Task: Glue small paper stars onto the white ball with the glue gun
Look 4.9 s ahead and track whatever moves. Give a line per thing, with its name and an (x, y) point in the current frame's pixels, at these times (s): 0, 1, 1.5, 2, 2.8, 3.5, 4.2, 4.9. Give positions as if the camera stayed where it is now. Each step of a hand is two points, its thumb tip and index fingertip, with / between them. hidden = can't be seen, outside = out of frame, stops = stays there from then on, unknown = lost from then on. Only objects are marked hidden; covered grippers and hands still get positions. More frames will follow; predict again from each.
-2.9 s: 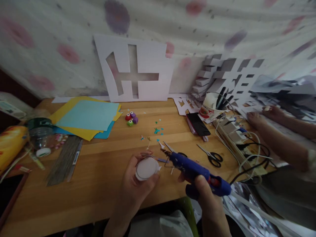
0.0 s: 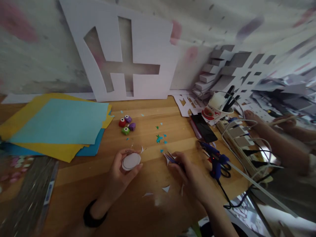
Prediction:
purple tweezers: (171, 159) (163, 123) (164, 123) (163, 123) (161, 123) (158, 124) (156, 125) (153, 119)
small green paper star: (157, 128) (157, 128) (157, 128) (157, 128) (157, 128) (157, 128) (157, 128) (155, 134)
right hand: (174, 163)/(170, 158) (163, 128)/(163, 131) (163, 129)/(163, 130) (160, 129)/(162, 131) (160, 129)/(161, 132) (158, 130)/(158, 132) (153, 130)/(158, 137) (153, 129)/(154, 128)

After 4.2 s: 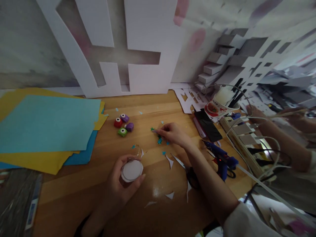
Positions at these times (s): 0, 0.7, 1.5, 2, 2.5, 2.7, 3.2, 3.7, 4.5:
purple tweezers: (160, 130) (157, 121) (169, 141) (162, 147) (155, 148) (155, 148) (155, 148) (155, 158) (148, 166)
small green paper star: (153, 129) (153, 137) (153, 150) (141, 160) (136, 158) (135, 159) (136, 159) (139, 152) (146, 154)
right hand: (154, 130)/(159, 138) (152, 128)/(154, 128) (153, 150)/(159, 149) (142, 160)/(152, 153) (135, 158)/(150, 153) (135, 158)/(150, 152) (133, 156)/(150, 153) (157, 161)/(154, 167) (149, 166)/(149, 181)

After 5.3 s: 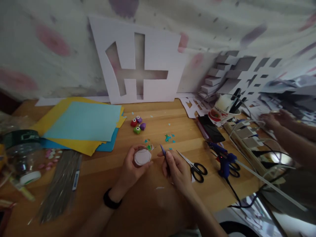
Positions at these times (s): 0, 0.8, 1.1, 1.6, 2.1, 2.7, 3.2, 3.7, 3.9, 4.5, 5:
white round paper craft: (143, 157) (143, 161) (144, 161) (144, 162) (145, 162) (146, 163) (146, 158) (144, 160) (142, 162) (144, 159) (146, 163)
blue hot glue gun: (222, 155) (222, 155) (222, 155) (222, 155) (222, 155) (222, 155) (222, 155) (222, 155) (222, 155) (222, 157) (228, 169)
purple tweezers: (164, 152) (160, 159) hidden hidden hidden hidden hidden hidden (180, 175) (172, 182) (172, 182)
small green paper star: (149, 147) (145, 148) (147, 147) (146, 147) (146, 146) (147, 147) (148, 141) (148, 142) (145, 143) (146, 140) hidden
left hand: (152, 162)/(144, 148) (153, 167)/(149, 152) (153, 167)/(148, 151) (154, 167)/(149, 151) (154, 167)/(150, 150) (154, 167)/(150, 151) (153, 163)/(148, 151) (153, 164)/(147, 151) (153, 165)/(145, 150) (152, 162)/(144, 150) (156, 169)/(147, 154)
right hand: (167, 151)/(158, 157) (159, 158)/(152, 168) (157, 158)/(150, 167) (158, 156)/(155, 170) (158, 155)/(152, 166) (158, 155)/(152, 166) unknown

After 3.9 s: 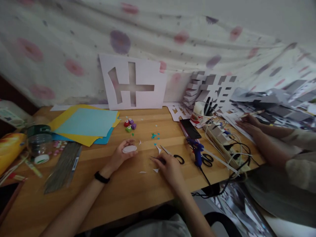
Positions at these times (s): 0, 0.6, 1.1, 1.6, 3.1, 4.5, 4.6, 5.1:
blue hot glue gun: (196, 147) (196, 148) (193, 151) (158, 154) (155, 153) stops
purple tweezers: (159, 159) (152, 164) stops
right hand: (153, 157)/(156, 160) (190, 154)/(200, 157) (183, 153)/(185, 157) (150, 154)/(157, 163) (149, 154)/(155, 162) (149, 153)/(150, 157) (150, 153)/(150, 156) (150, 153)/(149, 154)

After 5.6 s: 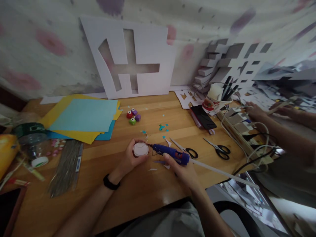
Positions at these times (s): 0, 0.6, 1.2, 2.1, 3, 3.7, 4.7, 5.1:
white round paper craft: (141, 149) (141, 149) (143, 147) (142, 146) (139, 143) stops
blue hot glue gun: (171, 155) (224, 141) (207, 139) stops
purple tweezers: (160, 162) (160, 162) (160, 162) (159, 168) (180, 139) (176, 132) (172, 137) (171, 137)
left hand: (150, 155)/(143, 144) (150, 154)/(144, 143) (150, 152)/(144, 141) (147, 153)/(140, 136) (147, 148)/(138, 136) stops
right hand: (163, 154)/(162, 154) (216, 139)/(208, 146) (198, 139)/(199, 141) (162, 167)/(161, 168) (177, 141)/(176, 138) (174, 132)/(173, 134) (168, 139)/(170, 144) (167, 139)/(170, 144)

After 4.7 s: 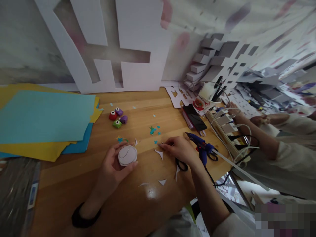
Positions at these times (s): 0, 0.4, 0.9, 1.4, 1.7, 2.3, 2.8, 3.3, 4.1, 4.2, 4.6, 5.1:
purple tweezers: (166, 144) (164, 143) (164, 145) (165, 145) (164, 144) (164, 144) (147, 154) (137, 153) stops
small blue paper star: (156, 142) (156, 142) (156, 142) (156, 142) (156, 142) (157, 142) (139, 152) (129, 150) stops
left hand: (136, 161)/(126, 144) (137, 161)/(126, 144) (137, 161)/(127, 144) (138, 161)/(127, 144) (137, 161)/(127, 145) (138, 161)/(127, 144) (136, 163)/(131, 146) (137, 164)/(133, 146) stops
right hand: (161, 145)/(163, 149) (160, 144)/(162, 150) (160, 146)/(162, 148) (161, 146)/(164, 150) (160, 144)/(163, 150) (160, 146)/(162, 149) (145, 156)/(154, 159) (135, 158)/(144, 158) (135, 158)/(144, 158) (134, 158)/(144, 158) (133, 158)/(142, 159) (135, 157)/(141, 156)

